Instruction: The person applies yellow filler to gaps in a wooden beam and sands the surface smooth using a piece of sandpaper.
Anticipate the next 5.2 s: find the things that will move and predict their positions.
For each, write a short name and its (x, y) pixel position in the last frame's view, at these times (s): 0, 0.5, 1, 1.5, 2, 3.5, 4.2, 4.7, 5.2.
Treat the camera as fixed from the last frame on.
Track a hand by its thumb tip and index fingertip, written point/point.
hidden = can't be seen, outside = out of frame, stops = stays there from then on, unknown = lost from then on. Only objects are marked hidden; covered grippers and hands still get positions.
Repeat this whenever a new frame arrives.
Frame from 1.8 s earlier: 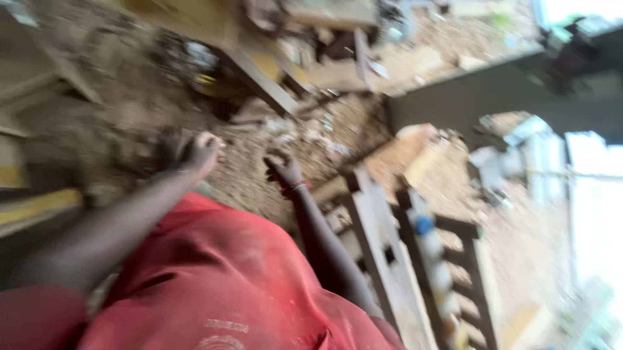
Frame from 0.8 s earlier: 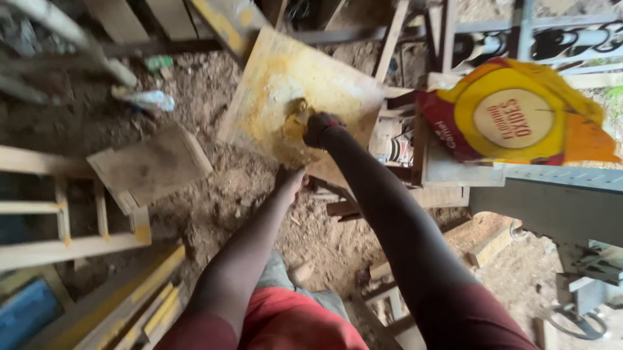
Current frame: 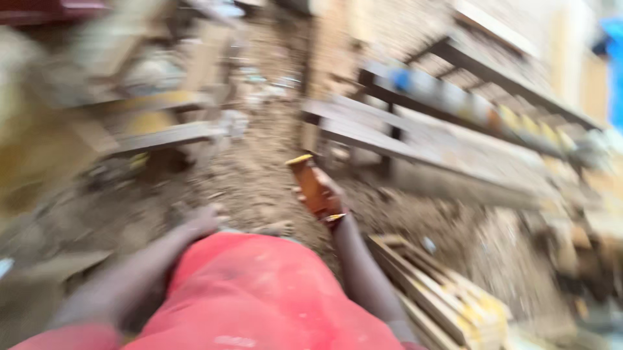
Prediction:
flat metal putty scraper: (311, 186) (404, 246) (442, 261) (492, 287) (535, 264) (507, 170) (500, 176) (513, 182) (493, 182)
left hand: (228, 218)/(225, 211) (306, 194)/(302, 188) (418, 212)/(418, 209) (493, 225)/(489, 223) (526, 217)/(524, 218) (490, 165)/(493, 145) (485, 165)/(487, 146) (485, 167)/(488, 144) (489, 175)/(499, 155)
right hand: (321, 176)/(306, 165) (418, 248)/(407, 233) (453, 263)/(450, 253) (506, 292)/(498, 284) (545, 270)/(538, 258) (506, 171)/(502, 166) (502, 178)/(500, 174) (514, 185)/(513, 185) (493, 183)/(493, 190)

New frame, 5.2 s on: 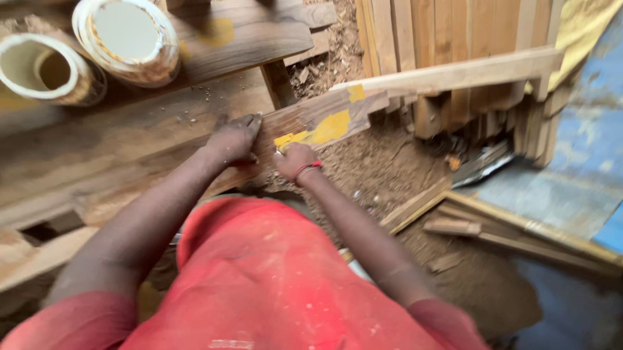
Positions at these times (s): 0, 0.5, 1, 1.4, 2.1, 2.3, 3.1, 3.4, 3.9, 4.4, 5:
flat metal putty scraper: (280, 152) (282, 163) (321, 125) (323, 133) (309, 136) (286, 153) (362, 149) (361, 153) (325, 158) (314, 159) (306, 167)
left hand: (254, 164)/(259, 118) (259, 155)/(268, 126) (259, 141)/(269, 122) (265, 139)/(270, 123) (252, 139)/(248, 121) (235, 143)/(231, 125) (330, 160)/(328, 136) (341, 177)/(339, 167) (298, 177)/(290, 176) (274, 174)/(275, 173) (268, 169)/(271, 182)
right hand: (278, 157)/(287, 160) (282, 161)/(287, 166) (316, 134)/(325, 130) (319, 140)/(320, 128) (304, 136)/(309, 134) (281, 151)/(288, 154) (372, 139)/(358, 129) (373, 146)/(356, 137) (323, 164)/(321, 146) (312, 166)/(313, 150) (305, 180)/(303, 158)

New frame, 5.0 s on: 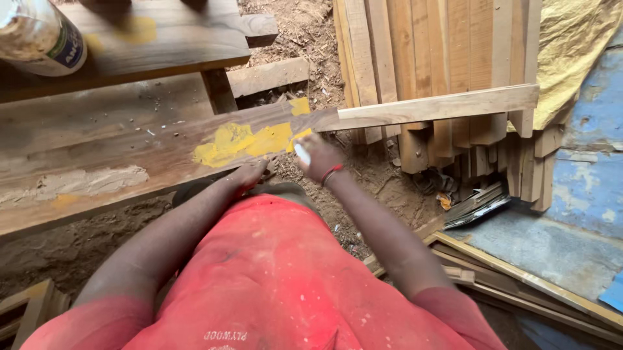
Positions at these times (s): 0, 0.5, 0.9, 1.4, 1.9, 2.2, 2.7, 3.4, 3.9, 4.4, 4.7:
flat metal putty scraper: (302, 152) (283, 144) (254, 154) (288, 150) (274, 149) (266, 138) (308, 124) (292, 153) (273, 160) (264, 152) (265, 145)
left hand: (266, 157)/(267, 173) (252, 154)/(254, 164) (230, 154)/(234, 167) (241, 168)/(242, 175) (249, 173)/(251, 168) (254, 177)/(255, 174) (254, 178)/(253, 176) (254, 182)/(255, 178) (257, 184)/(257, 179) (261, 187)/(260, 179) (262, 186)/(260, 177)
right hand: (300, 163)/(300, 143) (295, 149)/(279, 151) (259, 161)/(252, 150) (283, 144)/(278, 134) (272, 153)/(277, 143) (263, 139)/(271, 136) (298, 130)/(304, 129) (287, 144)/(284, 146) (269, 164)/(275, 149) (263, 148)/(271, 149) (260, 140)/(265, 148)

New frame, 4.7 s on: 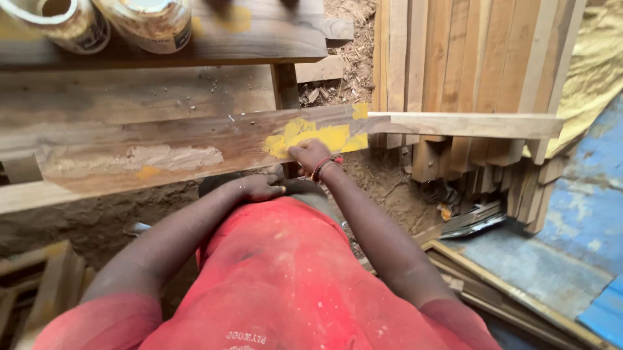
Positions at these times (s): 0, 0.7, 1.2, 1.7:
flat metal putty scraper: (294, 152) (277, 151) (298, 136) (288, 117)
left hand: (284, 191)/(280, 181) (287, 186)/(285, 176) (272, 179)/(272, 179) (248, 168)/(255, 171)
right hand: (290, 146)/(293, 153) (272, 155)/(282, 153) (292, 135)/(299, 140) (296, 129)/(282, 107)

